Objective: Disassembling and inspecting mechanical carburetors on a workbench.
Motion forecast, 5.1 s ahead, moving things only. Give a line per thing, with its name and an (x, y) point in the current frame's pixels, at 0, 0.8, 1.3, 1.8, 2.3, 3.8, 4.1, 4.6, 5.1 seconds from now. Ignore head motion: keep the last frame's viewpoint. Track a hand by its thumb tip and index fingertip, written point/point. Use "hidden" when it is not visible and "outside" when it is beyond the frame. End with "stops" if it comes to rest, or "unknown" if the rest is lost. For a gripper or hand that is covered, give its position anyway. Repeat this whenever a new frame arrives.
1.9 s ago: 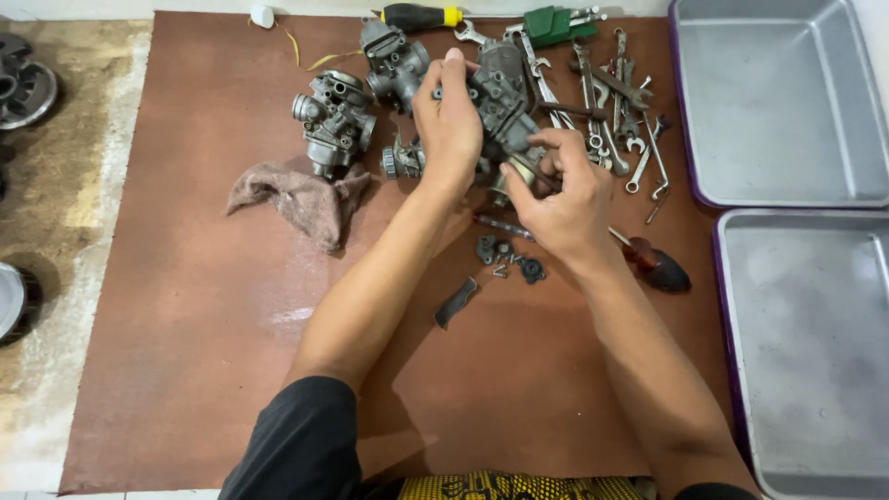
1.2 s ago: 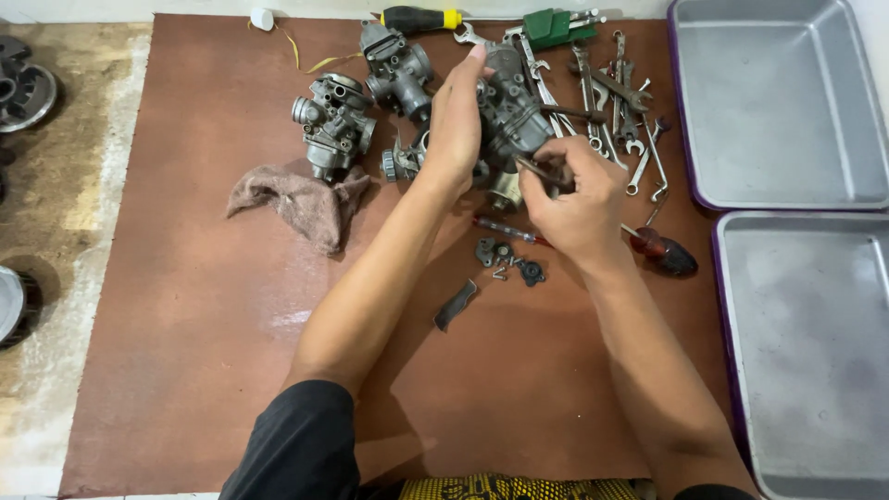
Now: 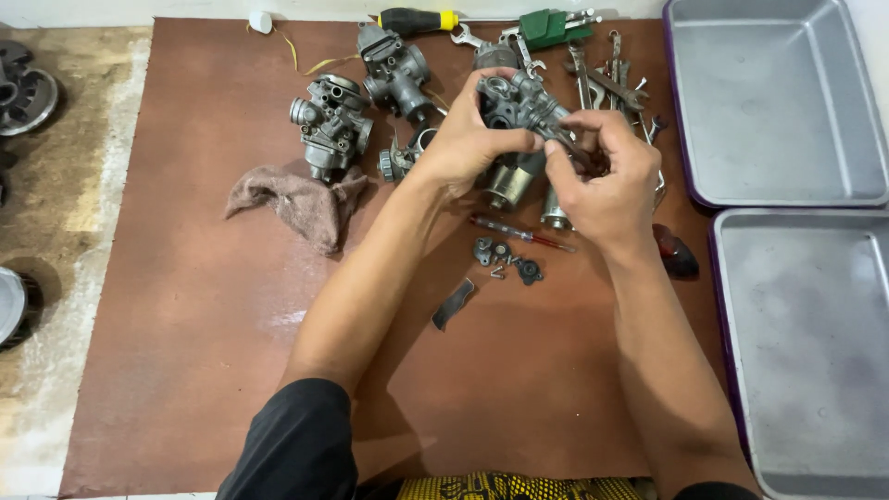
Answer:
long screwdriver with red and black handle: (658, 236) (679, 251) (681, 247) (656, 229) (672, 240) (658, 240) (660, 237) (651, 251) (653, 253)
left hand: (529, 145)/(517, 77) (523, 136)/(500, 62) (519, 136)/(496, 61) (517, 135)/(495, 59) (517, 138)/(496, 58) (515, 135)/(497, 53) (514, 134)/(494, 53) (518, 138)/(499, 55) (518, 138)/(503, 57)
right hand: (556, 147)/(564, 123) (576, 152)/(576, 141) (594, 156)/(578, 128) (587, 158)/(572, 142) (580, 170)/(574, 161) (565, 163)/(568, 156) (572, 161)/(568, 152) (562, 164)/(565, 152) (563, 168)/(570, 159)

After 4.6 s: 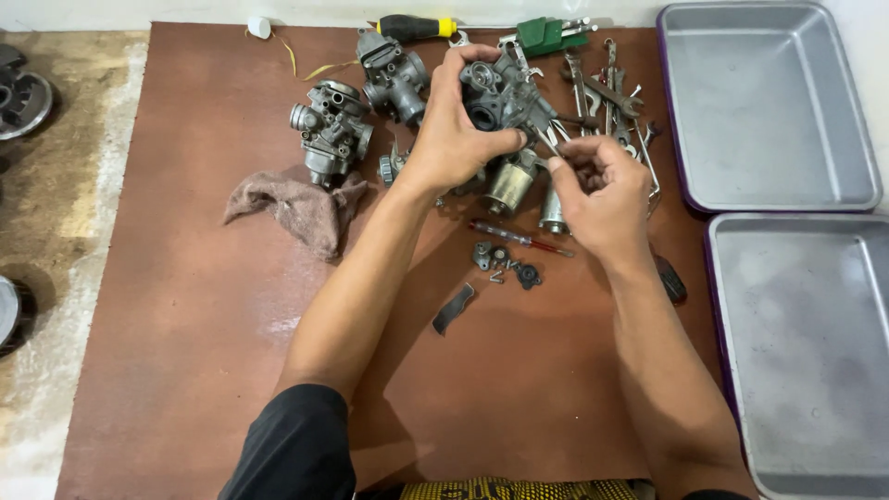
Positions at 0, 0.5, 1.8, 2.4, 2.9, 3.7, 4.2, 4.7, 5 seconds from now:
grey carburetor with float bowl: (506, 97) (507, 99) (512, 112) (508, 112) (510, 115) stops
long screwdriver with red and black handle: (646, 250) (648, 252) (611, 313) (606, 314) (606, 314) (624, 293) (630, 286) (621, 295) (615, 316)
left hand: (514, 138)/(494, 56) (513, 138)/(498, 58) (522, 146)/(494, 67) (519, 146)/(493, 78) (522, 148)/(497, 86) (519, 150)/(494, 79) (519, 154)/(492, 87) (518, 148)/(500, 95) (518, 148)/(502, 95)
right hand: (557, 164)/(560, 152) (559, 168)/(565, 159) (511, 333)/(511, 326) (560, 264)/(559, 257) (551, 271)/(551, 257) (526, 283)/(505, 253) (534, 255)/(506, 229) (511, 277)/(508, 263) (507, 320)/(518, 318)

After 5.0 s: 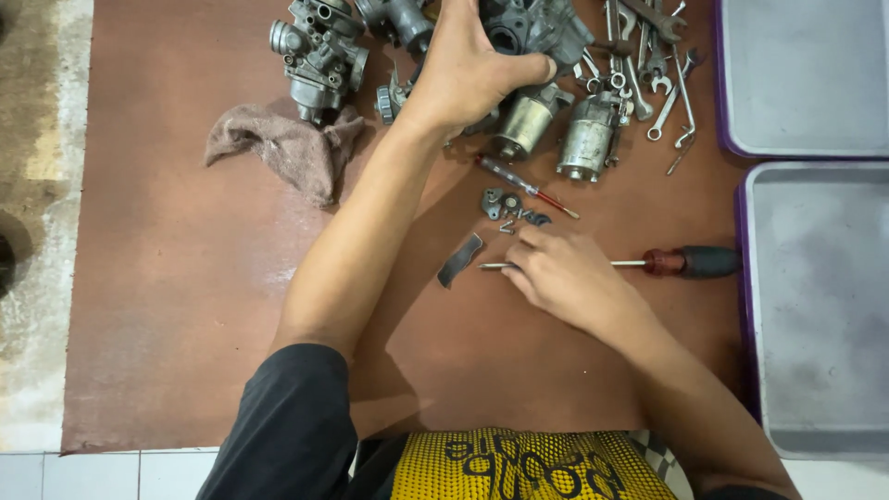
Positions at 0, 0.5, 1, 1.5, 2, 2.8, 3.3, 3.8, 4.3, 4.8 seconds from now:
grey carburetor with float bowl: (535, 25) (533, 24) (535, 21) (534, 21) (533, 21) (537, 15) (553, 43) (541, 30) (535, 18) (525, 0)
long screwdriver with red and black handle: (632, 264) (629, 260) (629, 260) (629, 260) (629, 260) (629, 260) (629, 260) (636, 265) (642, 205) (684, 212)
silver cylindrical starter motor: (589, 139) (589, 139) (606, 131) (605, 120) (608, 122) (630, 142) stops
left hand: (541, 64)/outside (539, 66)/outside (543, 64)/outside (542, 67)/outside (541, 61)/outside (544, 64)/outside (538, 23)/(559, 18) (511, 6)/(546, 3) outside (526, 10)/outside
right hand: (515, 267)/(526, 264) (565, 180)/(580, 117) (622, 175)/(600, 127) (582, 146)/(588, 123) (558, 153)/(567, 161) (554, 155)/(558, 140) (617, 73)/(603, 15) (547, 273)/(554, 255) (599, 163)/(599, 138) (587, 135)/(578, 127)

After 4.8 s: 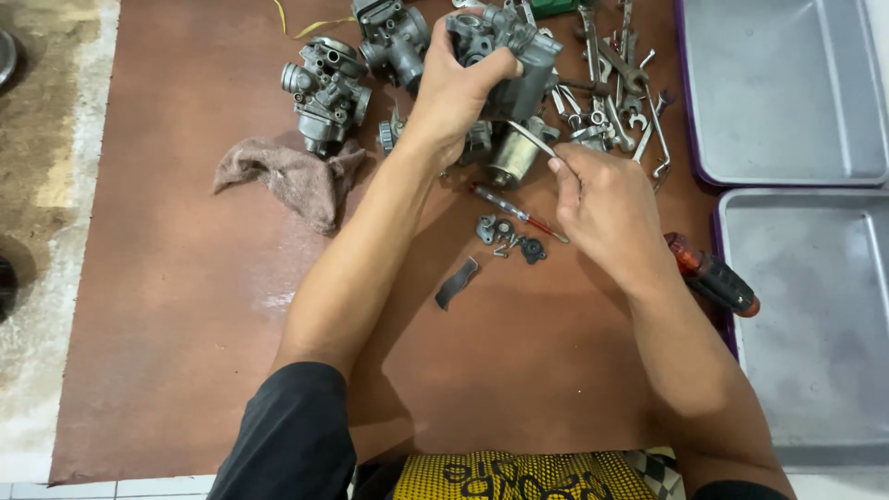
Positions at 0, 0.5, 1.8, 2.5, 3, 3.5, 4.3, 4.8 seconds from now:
grey carburetor with float bowl: (507, 58) (505, 59) (516, 60) (505, 52) (443, 19) (433, 20) (456, 36) (465, 37)
long screwdriver with red and black handle: (653, 233) (654, 234) (606, 228) (613, 274) (608, 229) (603, 214) (615, 216) (608, 228)
left hand: (508, 66)/(489, 20) (511, 75)/(484, 16) (522, 84)/(499, 18) (499, 55)/(486, 8) (440, 21)/outside (433, 20)/outside (459, 53)/outside (451, 60)/outside
right hand: (565, 168)/(557, 161) (562, 169)/(554, 152) (600, 255)/(600, 203) (640, 334)/(626, 277) (646, 307)/(642, 236) (647, 285)/(638, 215) (677, 260)/(638, 222) (669, 266)/(628, 237)

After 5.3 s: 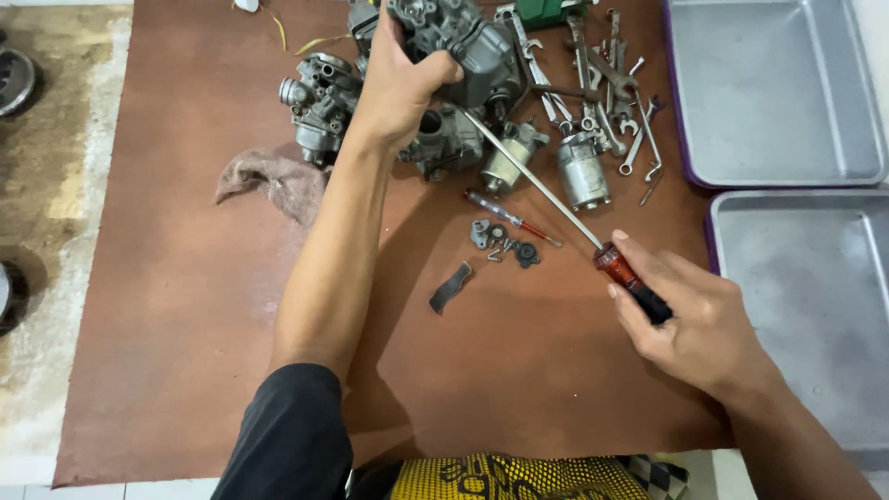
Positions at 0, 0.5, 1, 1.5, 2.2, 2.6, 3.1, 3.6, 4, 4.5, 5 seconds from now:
long screwdriver with red and black handle: (590, 237) (593, 245) (587, 239) (609, 222) (627, 198) (639, 185) (638, 186) (633, 194) (630, 201) (639, 190) (635, 191)
left hand: (448, 67)/(434, 4) (463, 79)/(454, 13) (463, 68)/outside (456, 60)/(440, 3) (460, 61)/(432, 10) (461, 60)/(431, 14) (464, 59)/(430, 12) (479, 71)/(443, 13) stops
right hand: (622, 292)/(618, 233) (625, 298)/(621, 250) (607, 285)/(634, 228) (631, 255)/(656, 232) (639, 216)/(660, 190) (636, 188)/(645, 157) (619, 176)/(620, 169) (607, 183)/(603, 189) (598, 187)/(605, 176) (596, 172)/(606, 169) (586, 169)/(594, 168)

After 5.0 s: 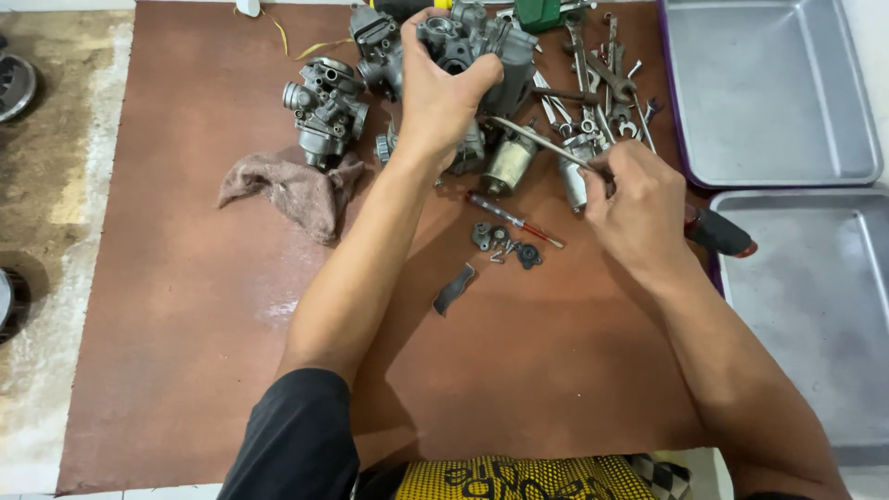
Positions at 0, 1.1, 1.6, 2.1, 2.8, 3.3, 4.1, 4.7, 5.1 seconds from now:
grey carburetor with float bowl: (481, 57) (490, 65) (495, 65) (501, 70) (507, 77) (507, 75) (496, 67) (505, 74) (510, 80)
long screwdriver with red and black handle: (639, 192) (646, 205) (627, 221) (615, 231) (639, 219) (640, 219) (601, 257) (600, 265) (600, 265)
left hand: (489, 69)/(446, 14) (500, 78)/(457, 19) (504, 79)/(467, 24) (510, 87)/(472, 30) (520, 96)/(477, 32) (521, 94)/(476, 29) (508, 82)/(469, 29) (515, 93)/(473, 40) (519, 98)/(478, 48)
right hand: (590, 170)/(598, 169) (559, 158)/(555, 147) (549, 166)/(548, 153) (541, 174)/(545, 161) (543, 166)/(550, 161) (542, 156)/(547, 153) (503, 249)/(502, 242) (521, 153)/(521, 147) (524, 139)/(527, 143)

